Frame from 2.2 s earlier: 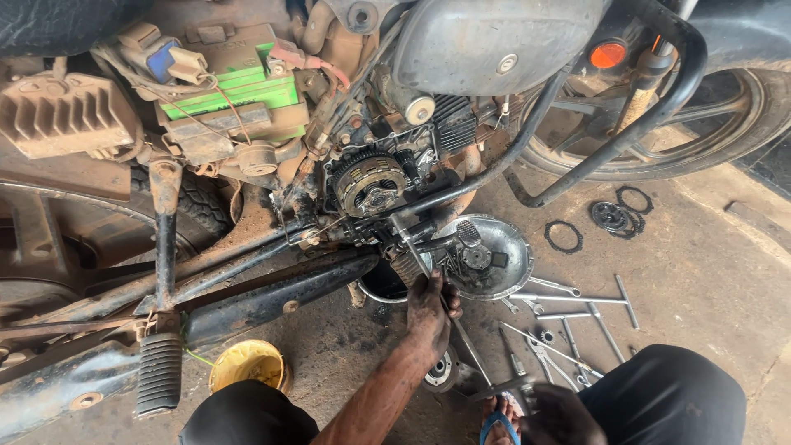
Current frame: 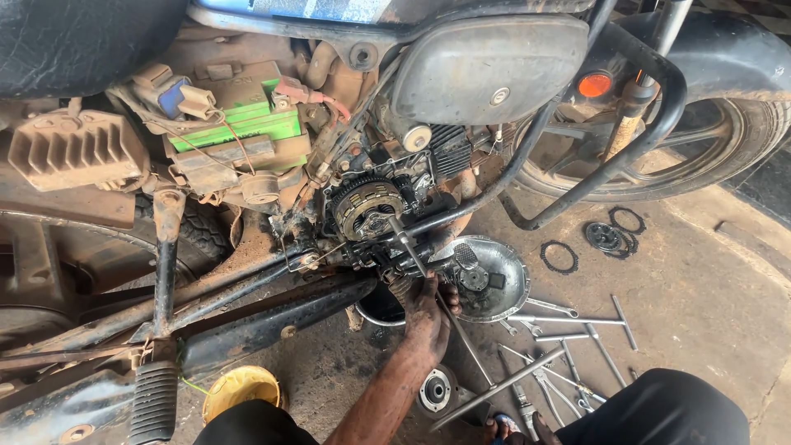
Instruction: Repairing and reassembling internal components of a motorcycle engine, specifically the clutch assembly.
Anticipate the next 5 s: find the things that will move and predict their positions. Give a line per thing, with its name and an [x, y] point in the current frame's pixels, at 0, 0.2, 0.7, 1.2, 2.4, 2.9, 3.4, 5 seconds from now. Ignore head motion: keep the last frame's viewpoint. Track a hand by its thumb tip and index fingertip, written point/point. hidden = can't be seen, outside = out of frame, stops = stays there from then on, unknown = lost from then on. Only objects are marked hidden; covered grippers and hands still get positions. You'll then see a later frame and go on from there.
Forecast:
long T-handle socket wrench: [445, 308] [444, 308] [445, 307] [437, 328] [426, 326] [427, 316] [424, 313] [431, 310]
left hand: [431, 273]/[442, 281] [431, 272]/[441, 280] [433, 273]/[441, 280] [426, 294]/[432, 296] [415, 287]/[430, 298] [431, 302]/[441, 316] [417, 283]/[425, 294] [419, 276]/[429, 286]

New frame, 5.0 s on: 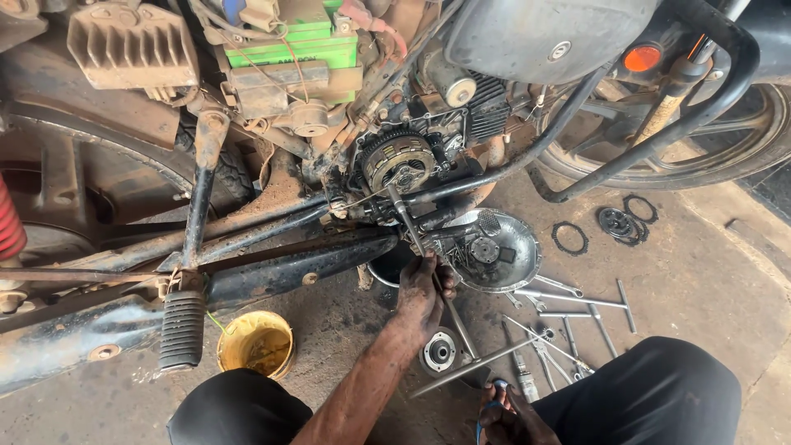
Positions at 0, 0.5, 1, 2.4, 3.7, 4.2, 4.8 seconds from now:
long T-handle socket wrench: [439, 287] [439, 286] [441, 289] [460, 283] [452, 289] stops
left hand: [430, 251]/[440, 262] [430, 248]/[440, 261] [432, 251]/[442, 262] [453, 251]/[468, 261] [443, 251]/[453, 258] [443, 245]/[451, 252] [445, 243]/[450, 250]

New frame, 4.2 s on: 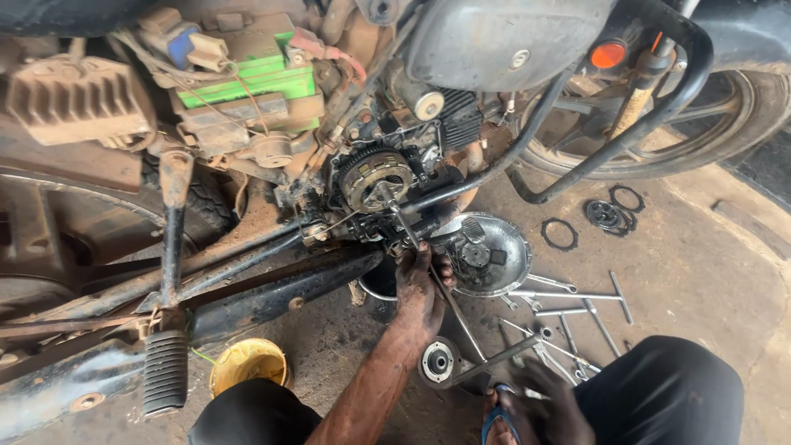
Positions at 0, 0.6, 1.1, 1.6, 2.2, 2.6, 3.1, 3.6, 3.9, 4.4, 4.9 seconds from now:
left hand: [422, 244]/[431, 251] [425, 243]/[431, 248] [422, 241]/[430, 246] [427, 264]/[445, 271] [425, 267]/[444, 273] [435, 273]/[445, 280] [428, 264]/[438, 271] [426, 262]/[435, 268] stops
right hand: [511, 391]/[525, 369] [495, 362]/[483, 356] [505, 346]/[475, 364] [479, 347]/[464, 363] [465, 352]/[452, 343] [521, 354]/[499, 352] [550, 443]/[548, 435] [488, 389]/[486, 368] [490, 357]/[473, 355] [489, 351]/[465, 360] [483, 321]/[451, 335]

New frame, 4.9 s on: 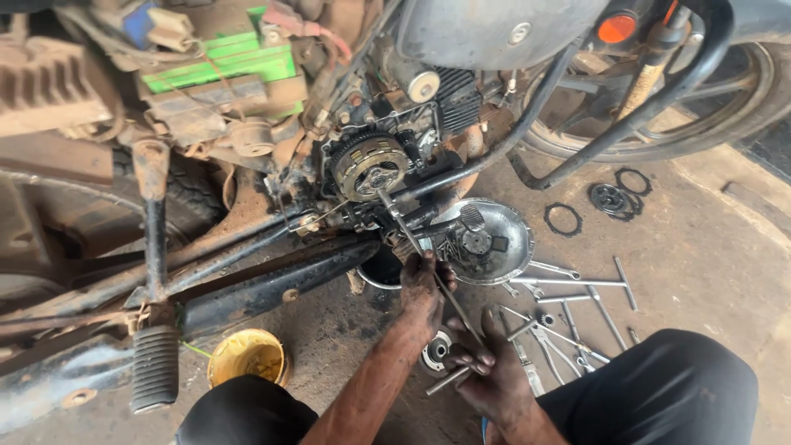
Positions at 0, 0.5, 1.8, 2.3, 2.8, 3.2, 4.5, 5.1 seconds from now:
long T-handle socket wrench: [436, 278] [452, 274] [452, 275] [448, 271] [456, 273] [432, 290] [429, 286] [424, 288]
left hand: [429, 251]/[434, 256] [441, 244]/[454, 246] [440, 248]/[451, 256] [443, 246]/[447, 249] [450, 246]/[456, 249] [416, 261]/[433, 262] [417, 251]/[425, 259] [416, 250]/[423, 262]
right hand: [484, 314]/[450, 328] [479, 335]/[471, 334] [551, 406]/[551, 401] [491, 316]/[470, 318] [504, 313]/[475, 327] [463, 356]/[452, 348] [538, 405]/[514, 388] [502, 396]/[509, 373]

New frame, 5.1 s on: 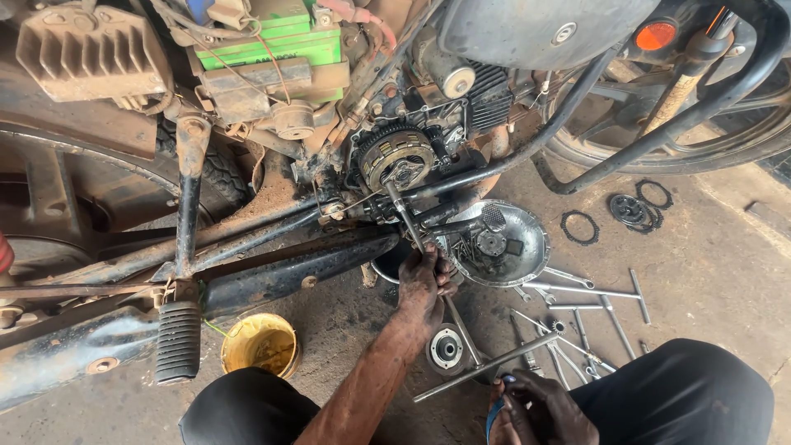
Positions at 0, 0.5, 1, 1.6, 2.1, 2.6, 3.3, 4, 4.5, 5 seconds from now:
long T-handle socket wrench: [438, 282] [440, 284] [438, 287] [438, 289] [433, 291] [433, 289] [431, 286] [426, 286] [463, 275] [460, 275]
left hand: [433, 243]/[439, 256] [427, 244]/[435, 253] [428, 244]/[434, 254] [429, 245]/[435, 256] [424, 246]/[429, 255] [423, 249]/[429, 253] [422, 248]/[428, 254] [421, 246]/[426, 253] [456, 239]/[466, 243] [452, 241]/[468, 249]
right hand: [507, 396]/[516, 375] [475, 398]/[471, 390] [481, 334]/[460, 350] [492, 332]/[451, 341] [510, 374]/[515, 353] unknown

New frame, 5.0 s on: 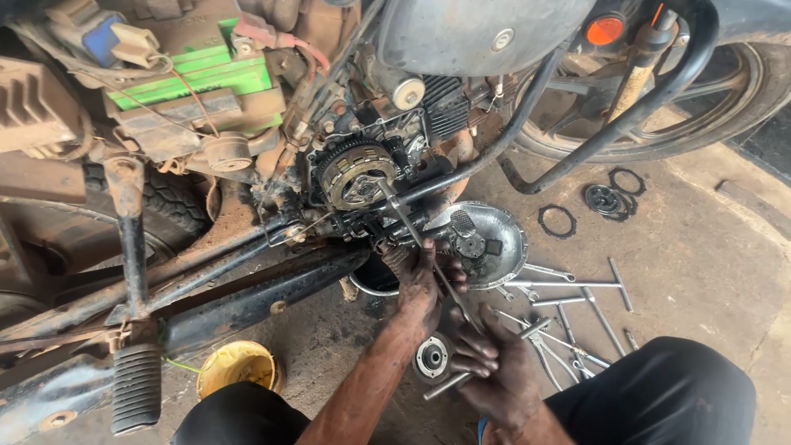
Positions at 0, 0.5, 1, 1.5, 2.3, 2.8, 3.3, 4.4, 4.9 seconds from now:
long T-handle socket wrench: [440, 274] [444, 278] [443, 270] [443, 269] [432, 273] [435, 275] [429, 271] [437, 285] [430, 288]
left hand: [429, 241]/[447, 248] [434, 244]/[443, 249] [438, 243]/[444, 248] [438, 242]/[447, 247] [419, 250]/[441, 258] [427, 254]/[440, 264] [421, 243]/[432, 247] [423, 253]/[441, 261] [416, 256]/[434, 266]
right hand: [483, 316]/[465, 322] [471, 334]/[465, 318] [515, 330]/[494, 328] [473, 334]/[471, 330] [459, 332]/[448, 323] [490, 348]/[473, 356] [548, 360]/[497, 390] [467, 339]/[462, 328] [455, 340]/[452, 322]

